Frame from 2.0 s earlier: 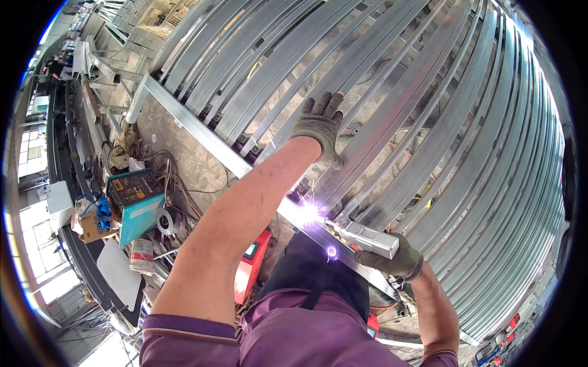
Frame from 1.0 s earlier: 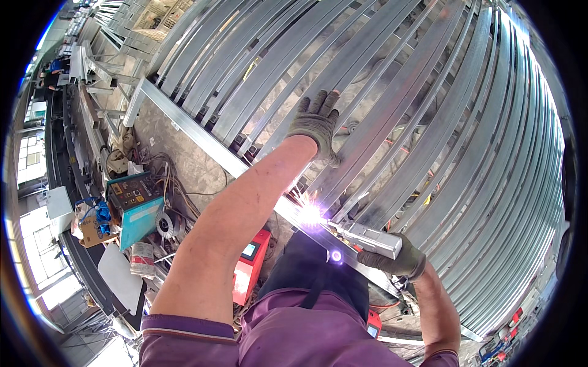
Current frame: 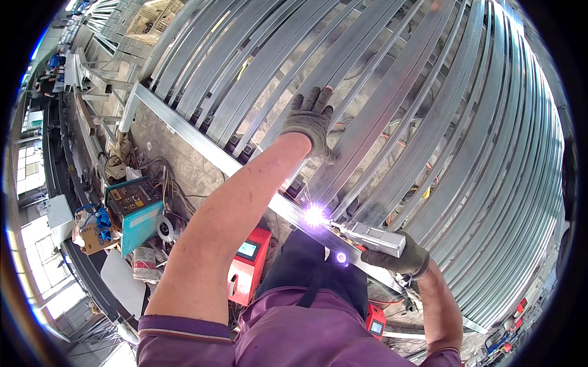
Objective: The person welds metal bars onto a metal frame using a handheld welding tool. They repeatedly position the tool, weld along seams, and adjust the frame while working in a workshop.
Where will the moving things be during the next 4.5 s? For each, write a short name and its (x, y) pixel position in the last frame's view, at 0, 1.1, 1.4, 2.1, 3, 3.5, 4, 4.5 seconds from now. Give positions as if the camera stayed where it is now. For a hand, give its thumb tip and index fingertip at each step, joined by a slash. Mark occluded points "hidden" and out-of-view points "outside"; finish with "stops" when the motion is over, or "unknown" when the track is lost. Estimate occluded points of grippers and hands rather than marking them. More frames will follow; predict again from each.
silver handheld laser welding gun: (377, 239) (374, 245) (375, 244) (412, 257) (454, 263) (463, 268) (450, 250) (427, 254)
left hand: (332, 158)/(326, 106) (334, 158)/(331, 100) (331, 156)/(329, 100) (359, 175)/(365, 119) (385, 214)/(353, 171) (388, 214)/(350, 167) (386, 205)/(346, 167) unknown
right hand: (366, 262)/(364, 242) (364, 265)/(365, 249) (364, 262)/(365, 246) (393, 274)/(390, 257) (431, 271)/(431, 261) (441, 270)/(441, 264) (429, 250)/(439, 244) (427, 252)/(434, 244)

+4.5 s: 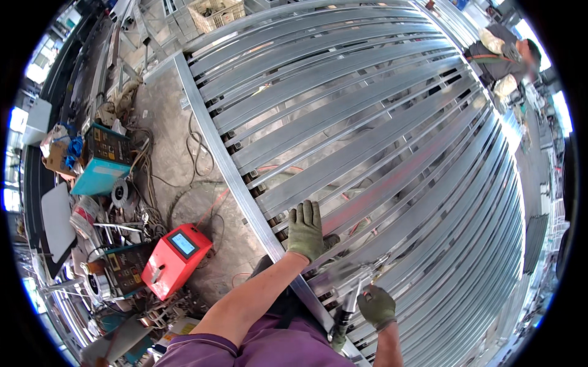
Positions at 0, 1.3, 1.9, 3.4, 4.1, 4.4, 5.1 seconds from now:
claw hammer with metal shaft: hidden hidden hidden outside (151, 350) (186, 303) (341, 256)
right hand: (357, 292)/(365, 288) (316, 174)/(317, 189) (301, 224)/(305, 224) (215, 247)/(218, 241) (215, 305)/(219, 300) (232, 305)/(231, 295) (338, 266)/(345, 251)

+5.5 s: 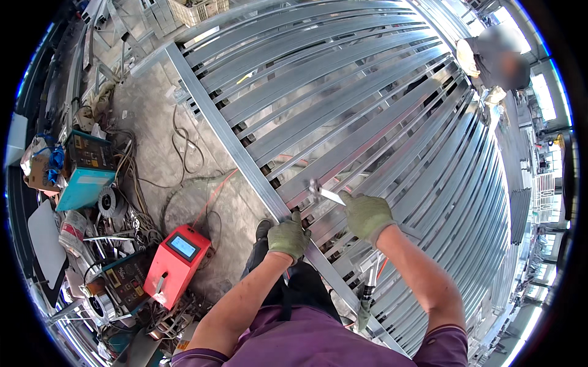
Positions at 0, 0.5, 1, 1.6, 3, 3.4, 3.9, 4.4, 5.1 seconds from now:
silver handheld laser welding gun: (371, 260) (371, 260) (371, 260) (374, 257) (400, 239) (351, 230) (347, 232) stops
claw hammer with metal shaft: (351, 204) (344, 194) (347, 208) (244, 198) (247, 189) (251, 190) stops
left hand: (309, 230)/(295, 211) (308, 231)/(294, 216) (309, 232)/(295, 221) (265, 180)/(251, 182) (278, 171)/(269, 153) (282, 170)/(274, 153) stops
right hand: (350, 210)/(345, 195) (345, 208)/(340, 191) (343, 214)/(342, 202) (352, 277)/(368, 265) (397, 256)/(394, 252) (347, 246)/(341, 237) (342, 248)/(335, 240) stops

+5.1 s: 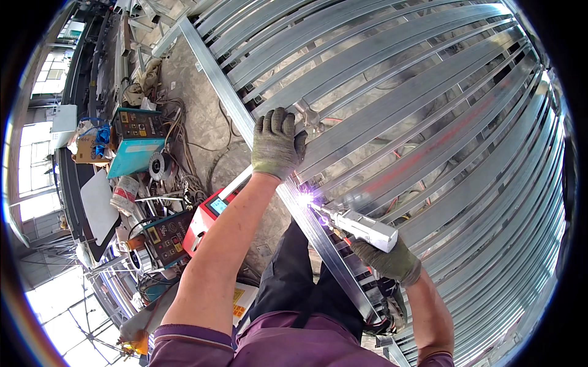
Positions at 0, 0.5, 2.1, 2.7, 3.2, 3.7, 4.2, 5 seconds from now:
silver handheld laser welding gun: (366, 229) (367, 231) (392, 266) (370, 245) (367, 243) (367, 243) (368, 245) (370, 248)
claw hammer with metal shaft: (262, 159) (262, 158) (288, 207) stops
left hand: (301, 136)/(292, 115) (302, 136)/(293, 115) (331, 174)/(318, 201) (337, 177)/(318, 202) (337, 178)/(319, 202) (336, 176)/(318, 202) (334, 177)/(316, 201) (331, 180)/(323, 197)
right hand: (353, 250)/(352, 233) (354, 250)/(354, 234) (376, 285)/(380, 268) (356, 265)/(356, 243) (354, 265)/(354, 245) (354, 265)/(354, 246) (356, 266)/(355, 245) (357, 269)/(358, 248)

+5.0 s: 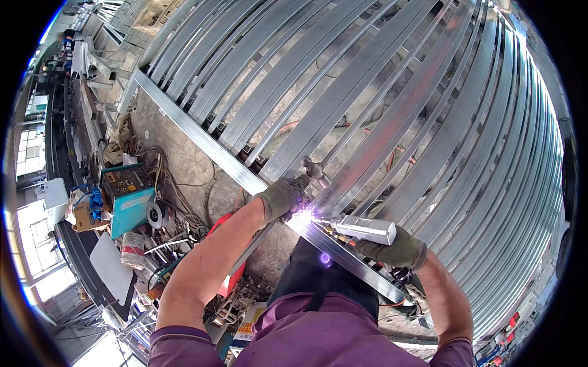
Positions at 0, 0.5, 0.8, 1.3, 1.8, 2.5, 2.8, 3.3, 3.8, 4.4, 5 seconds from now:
silver handheld laser welding gun: (365, 228) (367, 231) (368, 232) (369, 232) (371, 233) (374, 236) (375, 236) (376, 238) (378, 241) (381, 247) (367, 232)
right hand: (358, 252)/(354, 233) (360, 252)/(356, 232) (360, 250)/(356, 231) (362, 255)/(357, 235) (364, 255)/(359, 236) (366, 257)/(360, 237) (367, 259)/(363, 237) (369, 260)/(363, 241) (371, 263)/(365, 245) (374, 268)/(369, 250) (358, 254)/(356, 236)

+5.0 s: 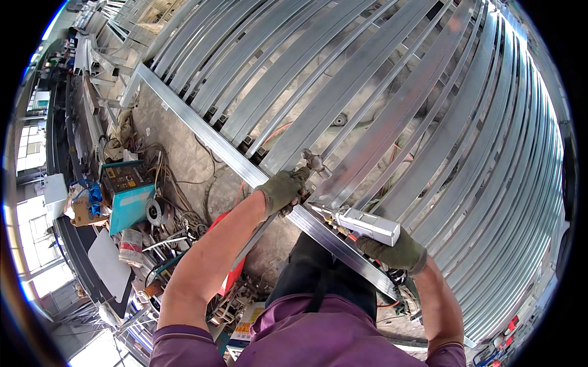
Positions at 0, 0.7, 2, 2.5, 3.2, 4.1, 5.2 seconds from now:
silver handheld laser welding gun: (368, 226) (360, 228) hidden (365, 234) (368, 236) (371, 239) (388, 254)
claw hammer with metal shaft: (276, 207) (276, 207) (276, 208) (276, 208) (276, 207) (275, 206) (259, 208)
left hand: (309, 164)/(304, 192) (313, 168)/(305, 194) (312, 169)/(304, 189) (314, 168)/(303, 192) (312, 166)/(307, 191) (310, 165)/(303, 192) (281, 183)/(277, 189)

